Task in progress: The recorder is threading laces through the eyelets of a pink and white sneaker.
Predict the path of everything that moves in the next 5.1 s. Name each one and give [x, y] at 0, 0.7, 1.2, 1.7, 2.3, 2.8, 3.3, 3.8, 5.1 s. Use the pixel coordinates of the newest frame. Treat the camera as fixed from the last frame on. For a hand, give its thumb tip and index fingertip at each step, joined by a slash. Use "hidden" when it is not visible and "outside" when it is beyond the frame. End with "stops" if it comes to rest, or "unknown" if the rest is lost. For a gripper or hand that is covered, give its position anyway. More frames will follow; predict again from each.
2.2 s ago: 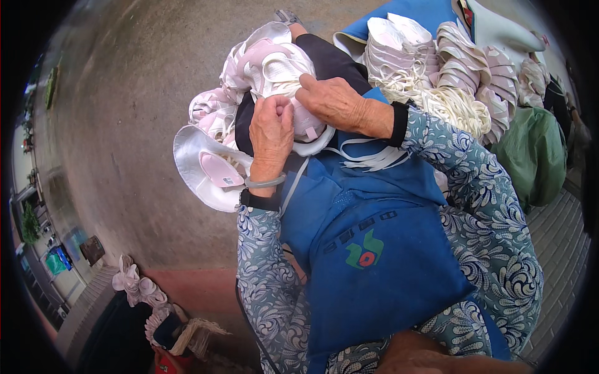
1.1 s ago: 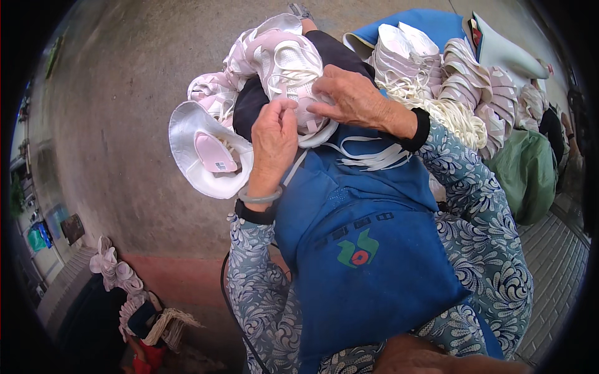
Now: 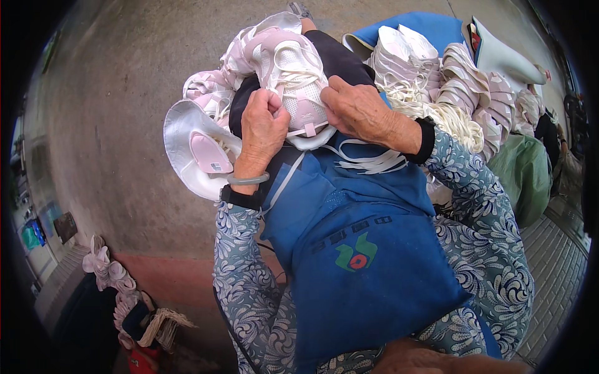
left hand: [279, 108]/[279, 102] [289, 95]/[288, 89] [301, 95]/[298, 91] [298, 99]/[296, 96] [299, 106]/[301, 95] [300, 93]/[296, 91] [300, 94]/[295, 92] [301, 95]/[296, 93] [296, 91]/[292, 89]
right hand: [334, 114]/[335, 99] [323, 103]/[324, 94] [337, 102]/[335, 92] [326, 102]/[330, 100] [346, 113]/[345, 105] [328, 89]/[324, 83] [319, 90]/[320, 85] [320, 91]/[319, 88] [325, 88]/[321, 79]

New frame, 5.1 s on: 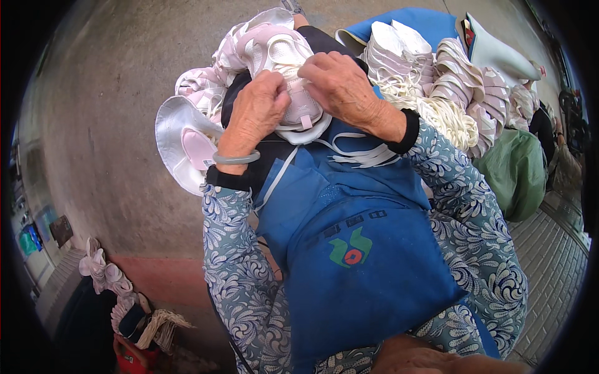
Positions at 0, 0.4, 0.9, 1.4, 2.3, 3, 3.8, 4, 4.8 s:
left hand: [286, 87]/[281, 86] [232, 95]/[238, 113] [70, 246]/[69, 249] [87, 212]/[89, 203] [271, 89]/[269, 85] [280, 90]/[270, 90] [274, 90]/[269, 86] [272, 91]/[265, 88] [279, 100]/[274, 96]
right hand: [315, 84]/[311, 74] [280, 157]/[281, 142] [383, 88]/[385, 115] [420, 42]/[410, 56] [308, 91]/[312, 84] [309, 74]/[308, 64] [315, 80]/[317, 73] [311, 82]/[312, 74] [303, 93]/[305, 88]

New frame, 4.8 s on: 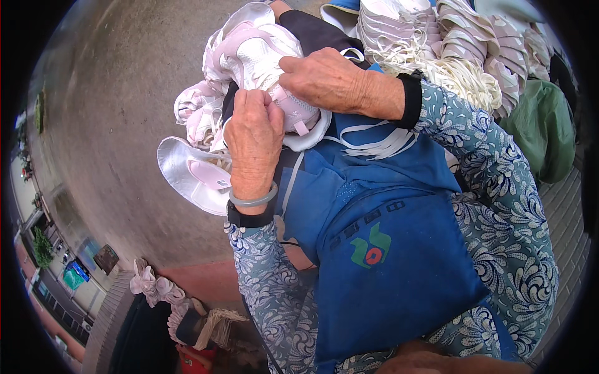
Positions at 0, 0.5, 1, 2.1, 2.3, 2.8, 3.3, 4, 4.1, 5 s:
left hand: [274, 103]/[267, 100] [272, 90]/[266, 90] [270, 96]/[263, 94] [259, 83]/[255, 73] [276, 93]/[275, 77] [283, 107]/[279, 115] [285, 116]/[278, 111] [274, 113]/[270, 112] [274, 115]/[271, 115] [259, 128]/[260, 136]
right hand: [299, 88]/[299, 81] [303, 74]/[303, 69] [293, 93]/[292, 84] [292, 70]/[288, 70] [302, 64]/[298, 68] [299, 70]/[294, 69] [295, 69]/[294, 61] [300, 83]/[294, 75] [298, 81]/[293, 73] [299, 65]/[302, 60]

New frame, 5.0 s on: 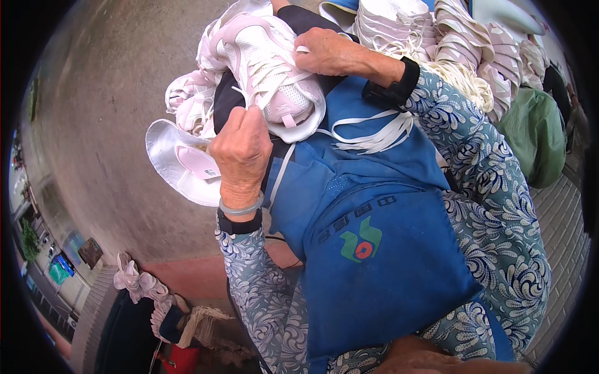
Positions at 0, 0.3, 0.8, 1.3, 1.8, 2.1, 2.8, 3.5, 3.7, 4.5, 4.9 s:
left hand: [256, 113]/[257, 121] [268, 111]/[268, 110] [266, 110]/[263, 109] [257, 113]/[249, 101] [217, 147]/[214, 143] [183, 155]/[179, 154] [215, 120]/[210, 108] [270, 73]/[264, 72] [264, 73]/[259, 70] [271, 75]/[261, 81] [273, 78]/[257, 92]
right hand: [300, 55]/[303, 51] [298, 72]/[291, 65] [299, 90]/[291, 80] [297, 82]/[294, 74] [294, 73]/[297, 72] [295, 78]/[289, 72] [321, 75]/[318, 68] [296, 69]/[294, 60] [300, 82]/[289, 71] [303, 91]/[294, 76] [306, 95]/[291, 74]

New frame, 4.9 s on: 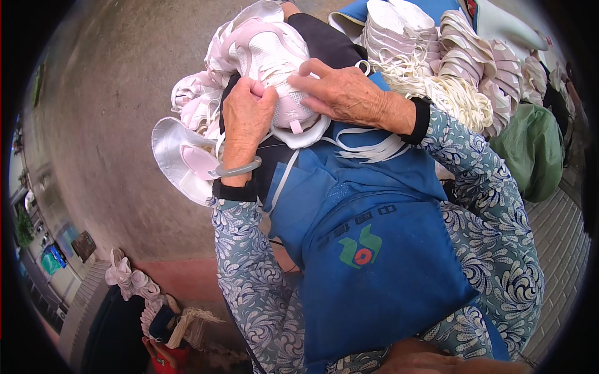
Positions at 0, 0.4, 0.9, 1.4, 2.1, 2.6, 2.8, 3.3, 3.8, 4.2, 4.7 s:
left hand: [277, 83]/[261, 96] [272, 81]/[256, 95] [258, 87]/[254, 102] [265, 92]/[257, 102] [240, 99]/[237, 90] [260, 103]/[258, 105] [255, 101]/[255, 102] [256, 92]/[252, 94] [259, 88]/[254, 89] [264, 89]/[257, 91] [274, 103]/[262, 102]
right hand: [309, 101]/[295, 80] [307, 100]/[289, 78] [319, 96]/[320, 81] [335, 80]/[340, 77] [370, 55]/[378, 53] [359, 90]/[359, 77] [356, 98]/[353, 89] [333, 79]/[333, 76] [319, 76]/[320, 70] [311, 76]/[314, 69] [310, 87]/[319, 74]

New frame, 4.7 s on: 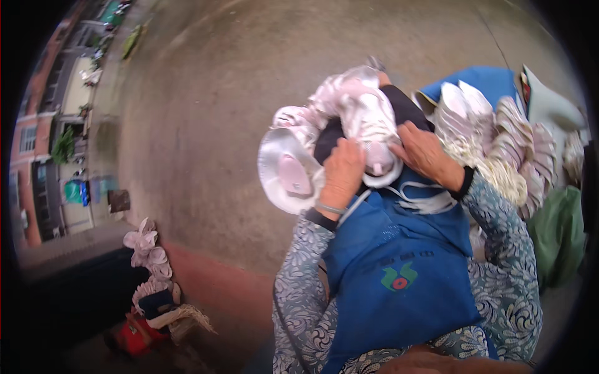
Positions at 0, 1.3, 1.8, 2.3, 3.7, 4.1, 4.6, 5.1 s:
pink and white sneaker upper: [371, 134] [372, 124] [373, 128] [373, 124] [383, 136] [382, 137] [383, 137] [386, 134]
white shoelace: [371, 125] [369, 115] [377, 125] [376, 120] [378, 133] [376, 136] [376, 135] [394, 137]
left hand: [364, 151]/[355, 147] [372, 135]/[371, 127] [366, 139]/[360, 130] [362, 133]/[358, 129] [384, 142]/[392, 158] [376, 145]/[388, 157] [376, 151]/[386, 167] [421, 239]/[416, 245]
right hand: [395, 147]/[404, 139] [397, 140]/[396, 133] [371, 163]/[373, 159] [374, 138]/[371, 135] [403, 188]/[404, 184] [395, 201]/[395, 200] [400, 177]/[404, 167] [402, 152]/[404, 146]

